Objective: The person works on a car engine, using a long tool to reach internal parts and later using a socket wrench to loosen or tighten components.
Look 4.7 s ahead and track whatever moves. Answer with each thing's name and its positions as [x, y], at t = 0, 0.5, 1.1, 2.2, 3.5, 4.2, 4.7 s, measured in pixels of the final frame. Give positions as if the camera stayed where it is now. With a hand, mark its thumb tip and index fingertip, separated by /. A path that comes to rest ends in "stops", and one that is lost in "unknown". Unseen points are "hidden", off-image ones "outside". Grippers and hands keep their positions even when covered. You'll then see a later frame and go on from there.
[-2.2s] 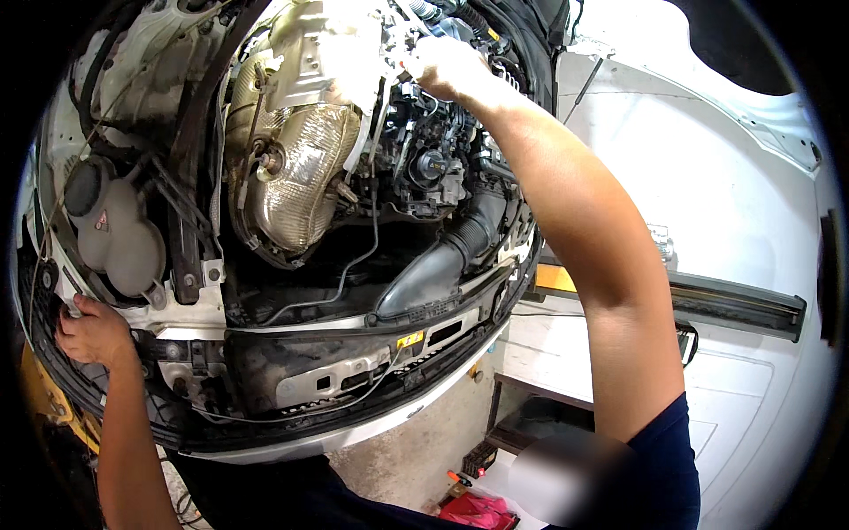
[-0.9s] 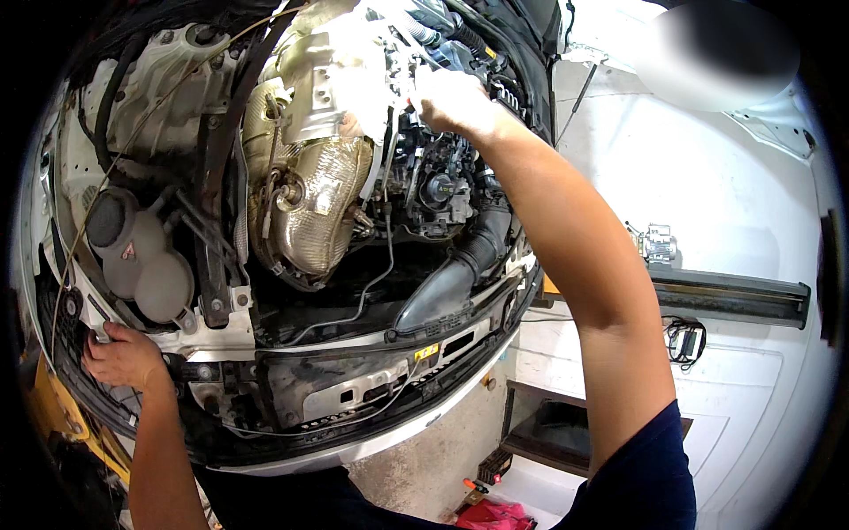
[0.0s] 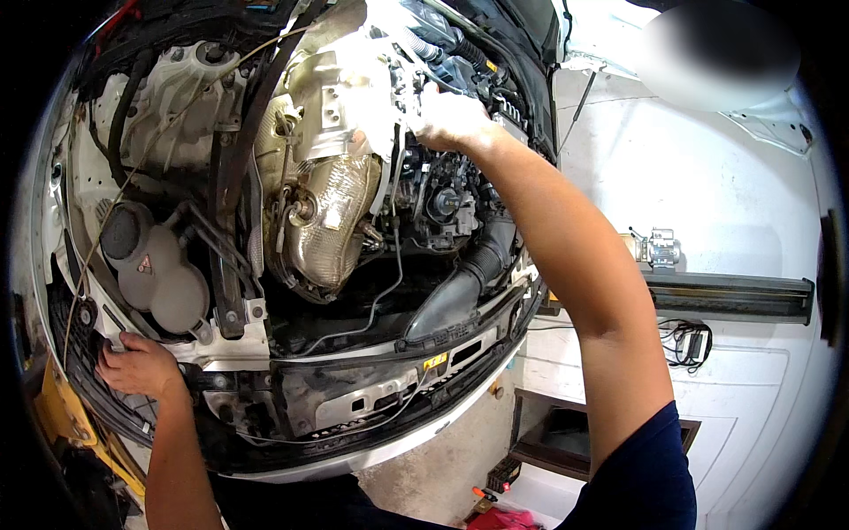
right hand: [419, 117]/[430, 106] [421, 119]/[430, 112] [420, 111]/[422, 108] [412, 105]/[429, 93] [410, 99]/[428, 98] [384, 88]/[385, 71] [366, 89]/[380, 78]

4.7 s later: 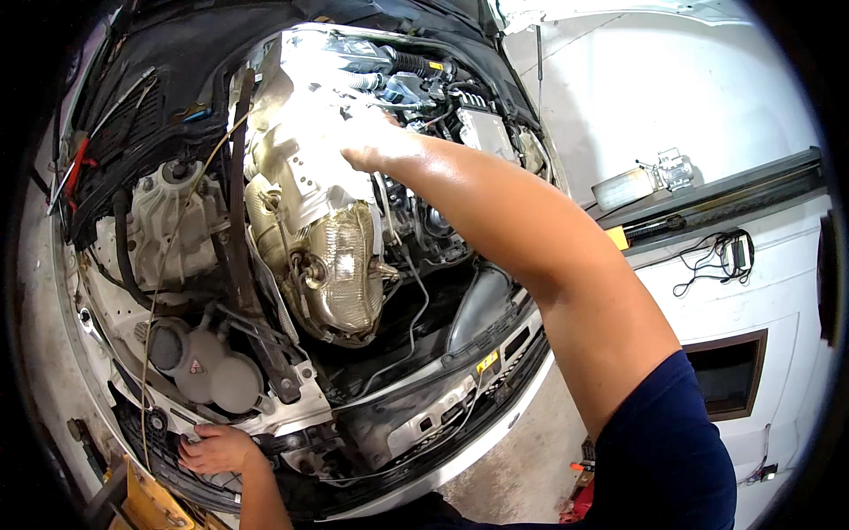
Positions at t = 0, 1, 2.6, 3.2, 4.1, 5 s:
work light on a long dark handle: [249, 117] [249, 117] [250, 106] hidden hidden outside
left hand: [192, 426]/[180, 440] [203, 423]/[190, 436] [220, 424]/[193, 431] [132, 494]/[93, 463] outside [47, 380]/[49, 363]
right hand: [326, 147]/[335, 130] [352, 147]/[358, 139] [250, 216]/[267, 217] [167, 529]/[157, 494] [352, 468]/[348, 450] [168, 469]/[175, 452]

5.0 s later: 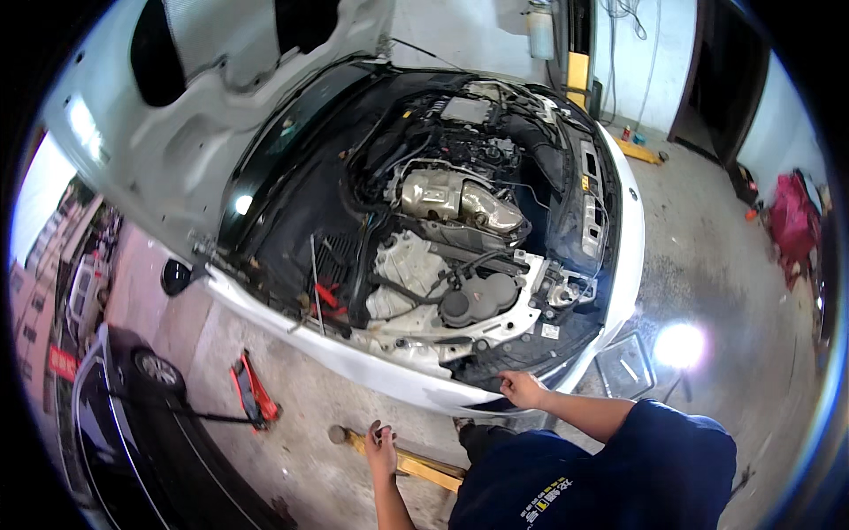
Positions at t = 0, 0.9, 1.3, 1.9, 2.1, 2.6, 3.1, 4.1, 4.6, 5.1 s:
small metal socket wrench: hidden [433, 160] [457, 166] [447, 161] [448, 163] [451, 163] [453, 165] [460, 168] [462, 168] [470, 171]
left hand: [385, 428]/[380, 421] [356, 185]/[352, 172] stops
right hand: [504, 387]/[501, 374] [435, 184]/[438, 164] [450, 170]/[463, 173] [440, 173]/[447, 167] [445, 169]/[455, 173] [447, 172]/[460, 174] [453, 170]/[460, 174] [455, 169]/[464, 173] [457, 177]/[465, 181] [468, 170]/[467, 179]

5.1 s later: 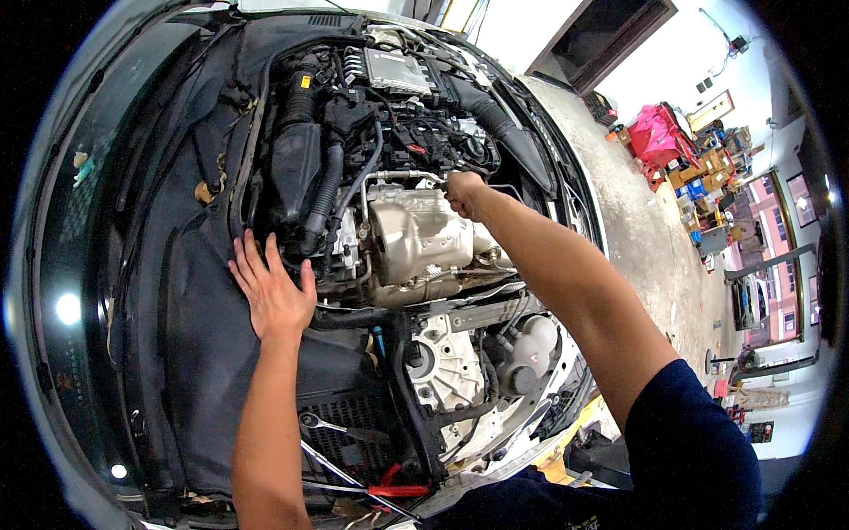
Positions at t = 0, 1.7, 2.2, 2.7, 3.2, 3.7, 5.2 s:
small metal socket wrench: [446, 182] [420, 179] [428, 179] [427, 179] [440, 179] [483, 184] [456, 177]
right hand: [441, 181]/[441, 194] [429, 196]/[433, 194] [439, 193]/[438, 194] [425, 188]/[434, 187] [446, 199]/[451, 196] [487, 193]/[490, 194] [460, 178]/[466, 179]

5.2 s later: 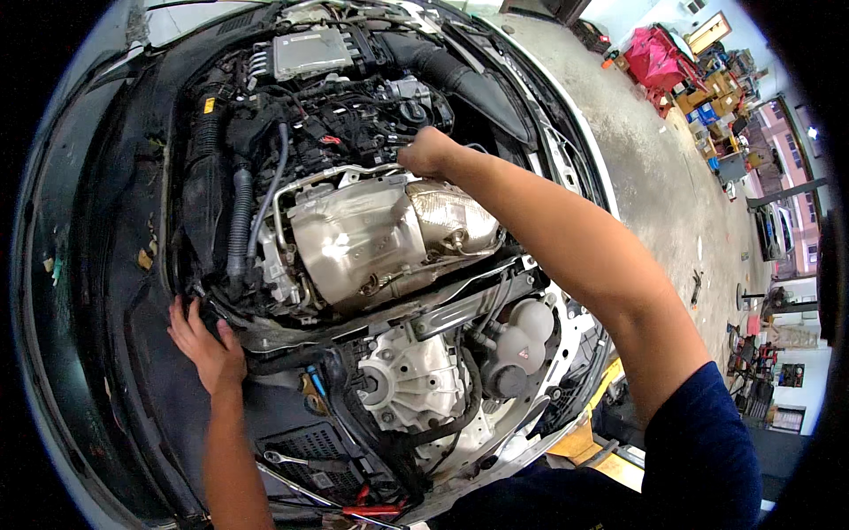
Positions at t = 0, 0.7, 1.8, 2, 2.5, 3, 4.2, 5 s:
small metal socket wrench: [401, 156] [427, 140] [401, 147] [400, 151] [396, 158] [402, 158] [412, 150] [404, 157]
right hand: [403, 158]/[416, 155] [420, 147]/[431, 155] [396, 163]/[414, 154] [408, 156]/[419, 163] [393, 174]/[410, 166] [402, 171]/[418, 167] [405, 181]/[417, 159] [395, 160]/[416, 165]

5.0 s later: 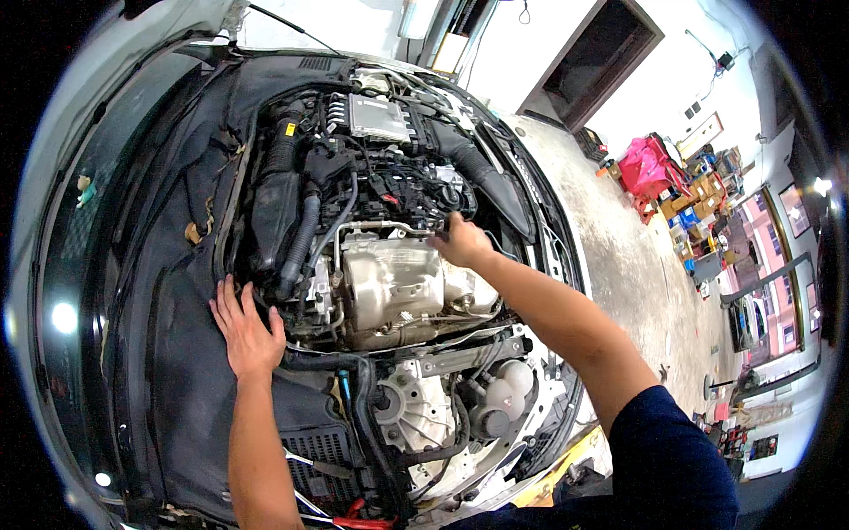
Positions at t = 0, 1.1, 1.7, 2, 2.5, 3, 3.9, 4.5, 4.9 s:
small metal socket wrench: [444, 228] [441, 229] [441, 225] [448, 215] [327, 344] [288, 352] [276, 357] [276, 361] [275, 365]
left hand: [265, 310]/[243, 284] [271, 308]/[250, 283] [273, 306]/[250, 280] [273, 306]/[252, 281] [300, 339]/[284, 301] [291, 343]/[280, 335] [286, 339]/[269, 335] stops
right hand: [438, 228]/[451, 236] [451, 244]/[453, 242] [448, 241]/[448, 240] [455, 229]/[457, 229] [344, 353]/[361, 348] [432, 220]/[429, 208] [443, 222]/[441, 221] [439, 225]/[440, 225] [435, 228]/[437, 224]

